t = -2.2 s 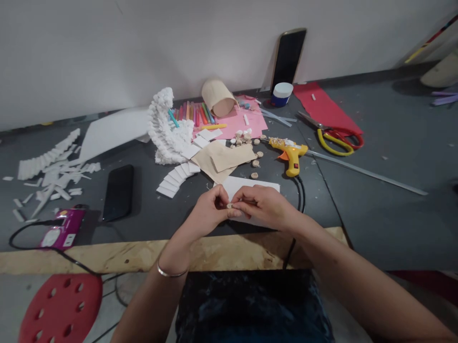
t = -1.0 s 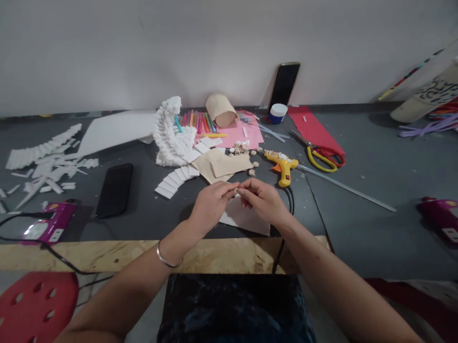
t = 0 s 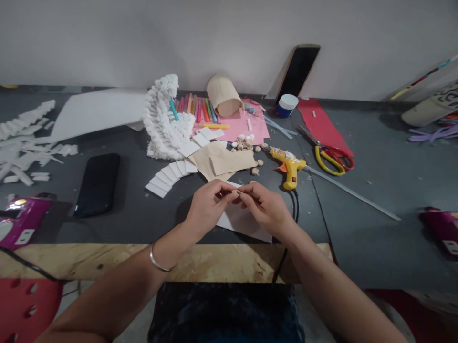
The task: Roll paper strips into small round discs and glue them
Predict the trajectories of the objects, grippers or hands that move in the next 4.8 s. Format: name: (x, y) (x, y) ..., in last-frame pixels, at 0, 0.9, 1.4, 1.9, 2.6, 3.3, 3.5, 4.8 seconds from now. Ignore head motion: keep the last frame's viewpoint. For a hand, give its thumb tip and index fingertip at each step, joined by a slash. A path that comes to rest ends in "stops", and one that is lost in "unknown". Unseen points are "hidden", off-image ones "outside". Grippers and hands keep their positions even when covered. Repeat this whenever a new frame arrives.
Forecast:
small rolled beige paper disc: (237, 193) (238, 197) (235, 198) (236, 206) (236, 195) (240, 191) (240, 190) (234, 194)
left hand: (237, 194)/(237, 194) (245, 200)/(243, 195) (246, 201)/(235, 201) (249, 210)/(230, 207) (240, 197)/(236, 198) (243, 189)/(236, 198) (242, 191)/(239, 194) (243, 198)/(233, 192)
right hand: (241, 195)/(237, 196) (241, 196)/(241, 198) (241, 201)/(238, 202) (240, 206)/(238, 210) (239, 195)/(237, 197) (241, 194)/(239, 191) (243, 194)/(239, 191) (241, 198)/(233, 200)

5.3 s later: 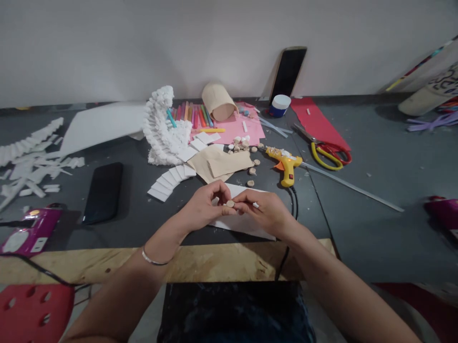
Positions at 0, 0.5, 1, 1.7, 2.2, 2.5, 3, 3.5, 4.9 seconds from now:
small rolled beige paper disc: (230, 204) (233, 197) (233, 195) (233, 199) (234, 198) (232, 198) (234, 203) (237, 196) (235, 195)
left hand: (239, 211)/(228, 200) (237, 200)/(237, 191) (236, 194)/(236, 190) (241, 203)/(229, 199) (242, 202)/(238, 198) (241, 203)/(234, 197) (245, 212)/(232, 204) (237, 200)/(240, 194) (239, 198)/(238, 193)
right hand: (235, 204)/(233, 208) (239, 198)/(235, 202) (240, 197)/(236, 199) (238, 200)/(235, 201) (238, 198)/(238, 200) (240, 200)/(236, 200) (238, 203)/(237, 205) (241, 197)/(240, 200) (243, 195)/(241, 196)

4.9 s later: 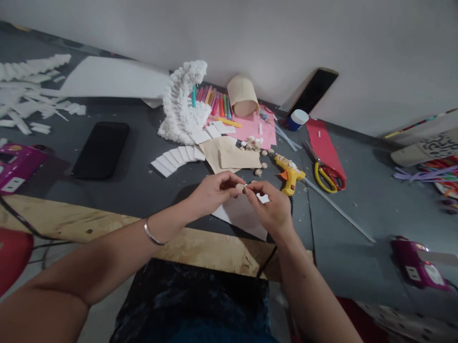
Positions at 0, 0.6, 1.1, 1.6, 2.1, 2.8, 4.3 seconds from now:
small rolled beige paper disc: (240, 188) (240, 189) (236, 181) (229, 177) (229, 175) (224, 167) (223, 166)
yellow hot glue gun: (292, 172) (292, 172) (288, 172) (293, 169) (318, 167) (274, 191) (263, 198)
left hand: (245, 191)/(243, 186) (248, 196)/(240, 189) (245, 186)/(237, 181) (236, 177)/(233, 175) (236, 176)/(232, 174) (232, 170)/(225, 167) (229, 166)/(223, 164)
right hand: (247, 190)/(245, 191) (245, 189)/(242, 191) (281, 175)/(291, 182) (291, 177)/(287, 181) (307, 170)/(307, 172) (254, 193)/(255, 191) (251, 198)/(255, 198)

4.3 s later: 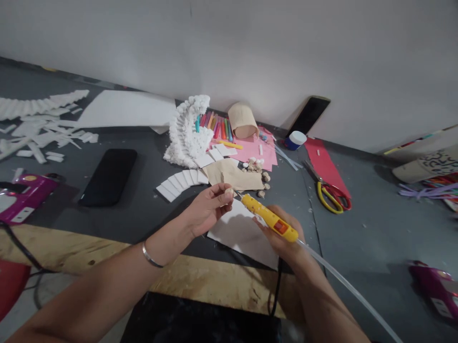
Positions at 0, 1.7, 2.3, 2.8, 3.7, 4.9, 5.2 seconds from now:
small rolled beige paper disc: (229, 192) (238, 203) (193, 250) (175, 245) stops
yellow hot glue gun: (270, 219) (301, 196) stops
left hand: (235, 194)/(229, 189) (249, 210)/(238, 200) (196, 266)/(192, 248) (172, 255)/(174, 246) (177, 249)/(176, 247) stops
right hand: (257, 222)/(262, 222) (329, 218)/(316, 214) (260, 227)/(251, 220) (251, 222)/(243, 221) (253, 226)/(242, 224) stops

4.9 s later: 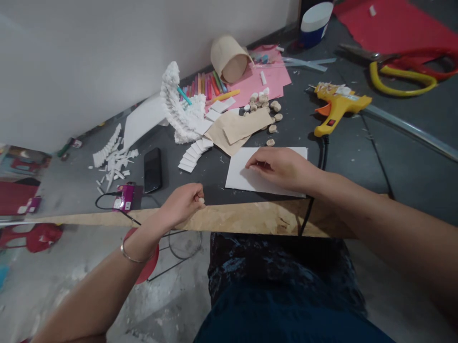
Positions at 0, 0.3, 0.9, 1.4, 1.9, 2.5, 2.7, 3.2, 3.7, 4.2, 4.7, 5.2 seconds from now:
small rolled beige paper disc: (202, 201) (201, 200) (207, 187) (238, 149) (255, 136) hidden hidden hidden hidden hidden hidden hidden
beige paper strip: (248, 125) (248, 125) (248, 125) (248, 125) (248, 125) (248, 125) (244, 126) (253, 103) (264, 133) (252, 164) (254, 165) (256, 165)
left hand: (201, 202)/(200, 202) (201, 202)/(200, 202) (213, 193)/(206, 187) (238, 152)/(240, 147) (237, 137)/(249, 140) (238, 147)/(242, 154) (237, 147)/(242, 155) (237, 148)/(243, 154) (240, 155)/(228, 129) (226, 161)/(234, 160) (233, 171)/(234, 171) (234, 168)/(232, 171)
right hand: (256, 167)/(248, 170) (256, 167)/(247, 170) (253, 168)/(247, 170) (250, 151)/(241, 141) (253, 140)/(254, 139) (259, 101)/(263, 98) (253, 119)/(263, 118) (257, 96)/(257, 105) (256, 135)/(266, 137) (271, 157)/(265, 160) (274, 165)/(270, 164) (276, 162)/(277, 165)

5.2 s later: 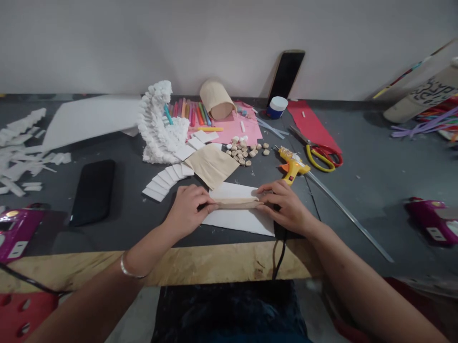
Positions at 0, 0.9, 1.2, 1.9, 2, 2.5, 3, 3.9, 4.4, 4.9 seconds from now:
beige paper strip: (235, 203) (236, 205) (236, 204) (236, 204) (239, 204) (235, 207) (233, 204) (238, 219) (237, 217) (234, 200)
left hand: (218, 205)/(214, 208) (215, 207)/(208, 210) (214, 206)/(208, 210) (212, 207)/(225, 201) (214, 210)/(235, 206) (221, 216)/(234, 210) (187, 215)/(205, 207) (237, 239)/(240, 216) (227, 229)/(234, 223) (228, 203)/(231, 199)
right hand: (259, 205)/(259, 207) (259, 205)/(263, 208) (258, 204)/(263, 207) (256, 202)/(259, 199) (256, 202)/(258, 197) (239, 233)/(234, 205) (230, 244)/(234, 205) (248, 229)/(243, 215) (246, 228)/(246, 227) (245, 201)/(245, 203)

